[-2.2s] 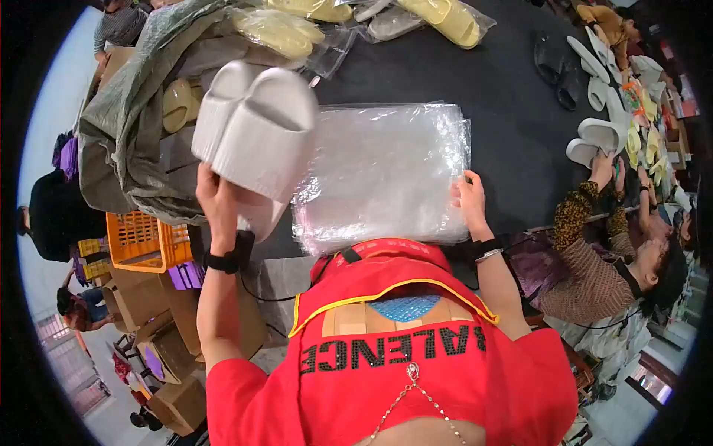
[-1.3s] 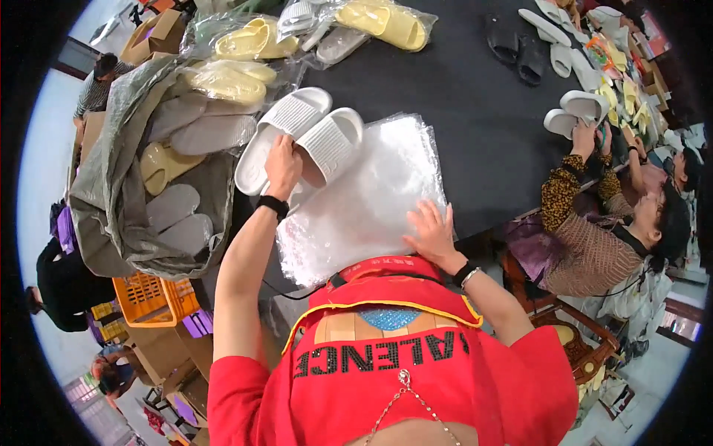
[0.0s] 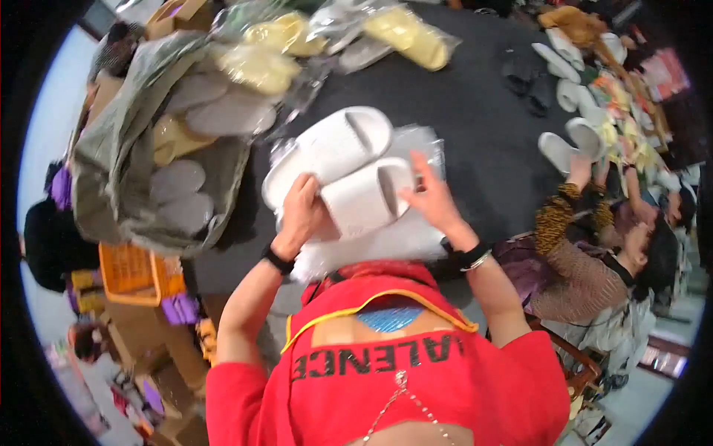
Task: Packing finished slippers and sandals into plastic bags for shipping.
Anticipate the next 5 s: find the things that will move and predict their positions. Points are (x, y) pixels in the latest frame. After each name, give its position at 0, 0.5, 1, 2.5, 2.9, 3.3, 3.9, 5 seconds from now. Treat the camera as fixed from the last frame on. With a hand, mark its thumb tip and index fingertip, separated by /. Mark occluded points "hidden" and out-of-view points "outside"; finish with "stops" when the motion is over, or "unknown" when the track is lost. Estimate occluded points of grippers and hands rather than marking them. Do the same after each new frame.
pair of white slippers: (338, 175) (356, 205) (394, 166) (573, 181) (573, 181) (573, 181) hidden hidden
pair of white slippers: (182, 196) (182, 196) (182, 196) (172, 207) (186, 200) (177, 214) (210, 166) (355, 183)
clear plastic bag: (182, 196) (182, 196) (182, 196) (171, 207) (185, 200) (176, 213) (207, 170) (345, 192)
left hand: (312, 203)/(316, 191) (327, 218)/(338, 210) (308, 205)/(310, 200) (198, 220)/(193, 215) (211, 227)/(205, 227) (189, 222)/(188, 224) (209, 216)/(214, 197) (249, 192)/(263, 190)
right hand: (395, 195)/(407, 157) (398, 224)/(391, 196) (422, 173)/(414, 160) (397, 236)/(397, 214) (401, 238)/(400, 216) (395, 237)/(394, 216) (397, 237)/(396, 215) (422, 202)/(423, 190)

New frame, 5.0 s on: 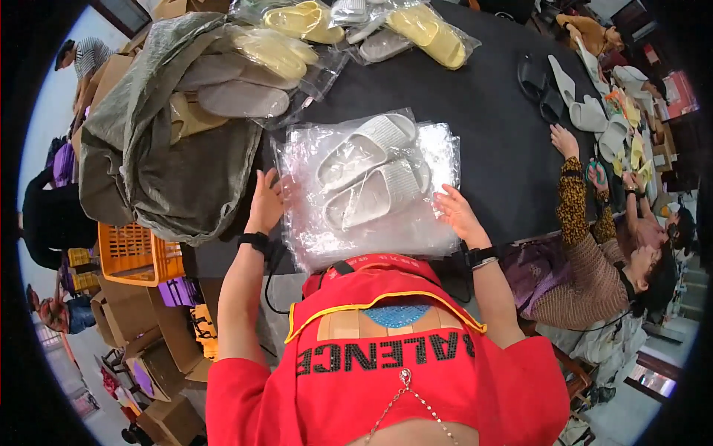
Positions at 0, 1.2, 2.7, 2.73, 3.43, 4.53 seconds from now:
pair of white slippers: (373, 171) (375, 176) (281, 201) (275, 201) (398, 170) (365, 159)
clear plastic bag: (362, 178) (360, 189) (372, 191) (371, 192) (357, 199) (362, 204)
left hand: (265, 170)/(278, 169) (347, 205)/(355, 181) (265, 212)/(264, 198) (258, 213)/(256, 198) (377, 180)/(386, 163) (357, 167)/(363, 159)
right hand: (439, 197)/(441, 185) (433, 205)/(432, 205) (447, 219)/(446, 225) (448, 219)/(446, 225) (435, 237)/(436, 233) (421, 236)/(419, 234)

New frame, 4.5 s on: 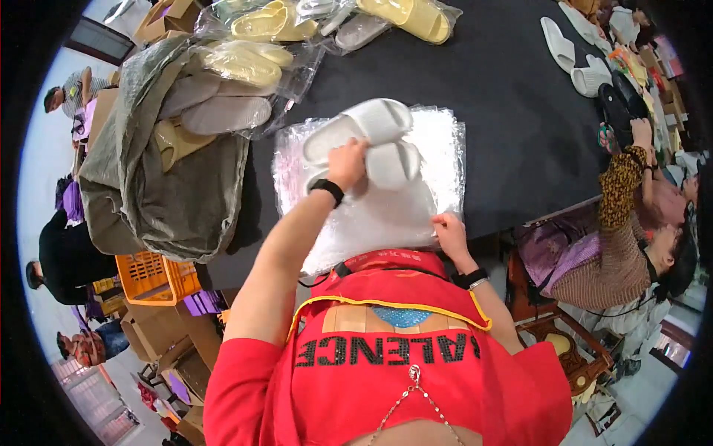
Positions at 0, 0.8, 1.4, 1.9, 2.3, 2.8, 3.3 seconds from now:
pair of white slippers: (365, 147) (309, 195) (354, 163) (384, 179) (393, 180) (537, 41) (613, 75)
left hand: (358, 157)/(363, 148) (298, 208)/(300, 200) (338, 183)/(341, 173) (351, 196)/(359, 191) (361, 192)/(374, 188) (356, 186)/(357, 170) (303, 199)/(296, 187)
right hand: (436, 223)/(434, 221) (451, 213)/(448, 211) (424, 196)/(429, 170) (430, 201)/(439, 151) (428, 199)/(427, 157) (571, 74)/(595, 71) (470, 151)/(476, 138)

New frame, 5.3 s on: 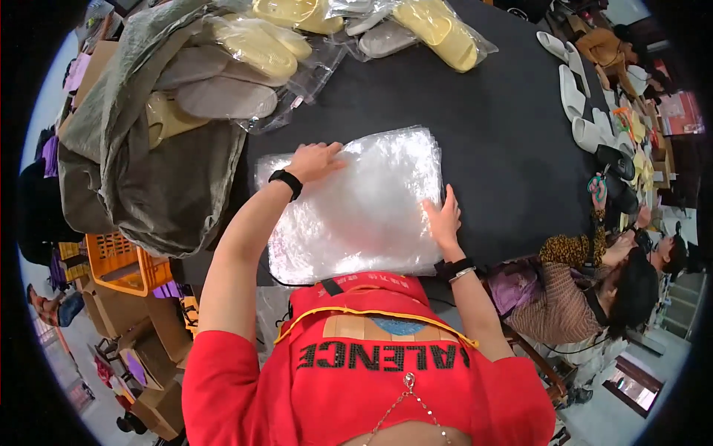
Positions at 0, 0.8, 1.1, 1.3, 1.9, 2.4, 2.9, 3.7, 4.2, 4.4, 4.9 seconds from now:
pair of yellow slippers: (262, 46) (262, 46) (262, 46) (262, 46) (262, 46) (259, 42) (262, 48) (349, 192) (351, 196) stops
clear plastic bag: (273, 52) (273, 52) (273, 52) (273, 52) (273, 52) (270, 49) (266, 63) (342, 201) (342, 208) (348, 206) (342, 210)
left hand: (342, 166)/(336, 150) (335, 219)/(333, 190) (333, 275)/(320, 237) (340, 272)/(330, 237) (317, 263)/(313, 235) (289, 61)/(270, 68) (252, 95)/(250, 68) (307, 270)/(319, 257) (291, 263)/(290, 253) (272, 252)/(270, 232) (307, 245)/(314, 229)
right hand: (423, 204)/(449, 188) (423, 212)/(443, 193) (413, 218)/(434, 198) (412, 227)/(435, 204) (390, 270)/(393, 238) (388, 275)/(388, 245) (387, 276)/(387, 249) (432, 227)/(432, 218) (442, 221)/(444, 213) (445, 228)/(445, 219) (433, 230)/(434, 224)

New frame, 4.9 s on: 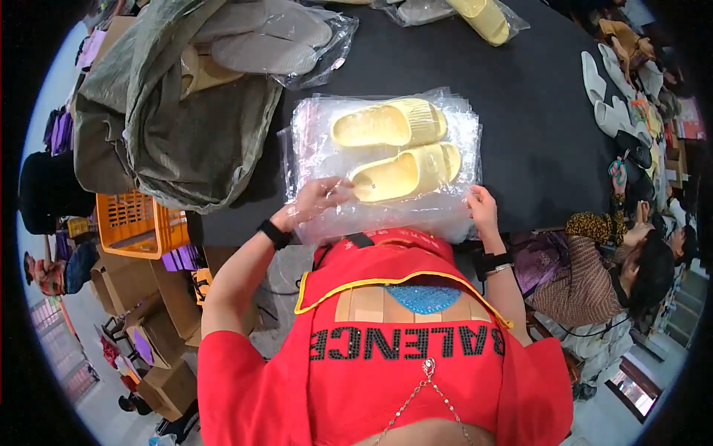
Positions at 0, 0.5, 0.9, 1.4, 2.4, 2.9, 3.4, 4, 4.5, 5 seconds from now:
pair of yellow slippers: (397, 149) (401, 145) (356, 164) (204, 150) (378, 109) (353, 127) (525, 141) (593, 164) stops
clear plastic bag: (382, 165) (383, 163) (386, 167) (384, 164) (399, 171) hidden hidden hidden hidden hidden
clear plastic bag: (286, 43) (286, 43) (286, 43) (286, 43) (286, 43) (286, 43) (286, 43) (286, 43) (281, 44) (285, 59)
left hand: (344, 200)/(352, 183) (399, 158)/(404, 142) (341, 178)/(346, 167) (188, 162)/(193, 150) (363, 124)/(363, 113) (338, 145)/(342, 137) (387, 151)/(393, 142) (341, 120)/(343, 109) (270, 67)/(274, 73) (234, 49)/(249, 43)
right hand: (468, 194)/(469, 188) (463, 191)/(461, 191) (479, 191)/(475, 193) (475, 201)/(476, 195) (416, 220)/(433, 191) (423, 196)/(435, 164) (506, 176)/(516, 162) (466, 177)/(473, 159) (431, 208)/(430, 196) (424, 204)/(422, 194)

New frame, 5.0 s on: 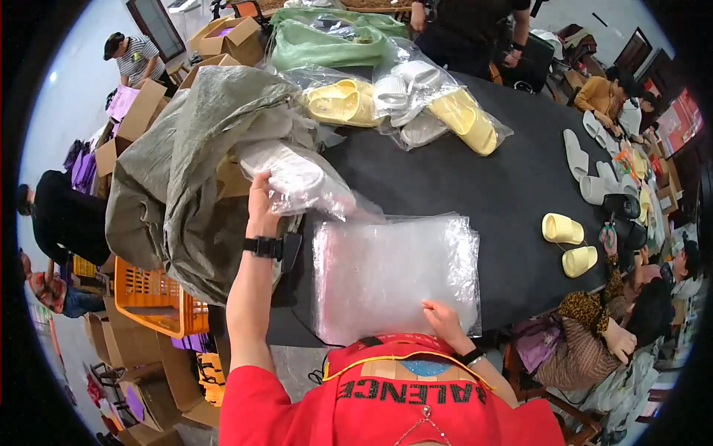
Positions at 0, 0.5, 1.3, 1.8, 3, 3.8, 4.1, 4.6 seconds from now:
pair of white slippers: (299, 181) (369, 249) (371, 270) (382, 264) (356, 276) (408, 254) (395, 227) (382, 291)
clear plastic bag: (310, 186) (357, 256) (363, 281) (371, 275) (388, 280) (390, 282) (395, 284) (396, 273)
left hand: (268, 171)/(279, 167) (366, 308)/(368, 292) (292, 288)/(298, 278) (322, 285)/(308, 273) (349, 288)/(348, 282) (386, 262)/(387, 254) (392, 235)/(395, 227) (373, 298)/(374, 292)
right hand: (428, 311)/(426, 303) (464, 279)/(457, 273) (450, 288)/(449, 287) (453, 286)/(451, 285) (465, 296)/(463, 300) (462, 309)/(465, 304) (456, 320)/(455, 318) (460, 313)/(460, 310)

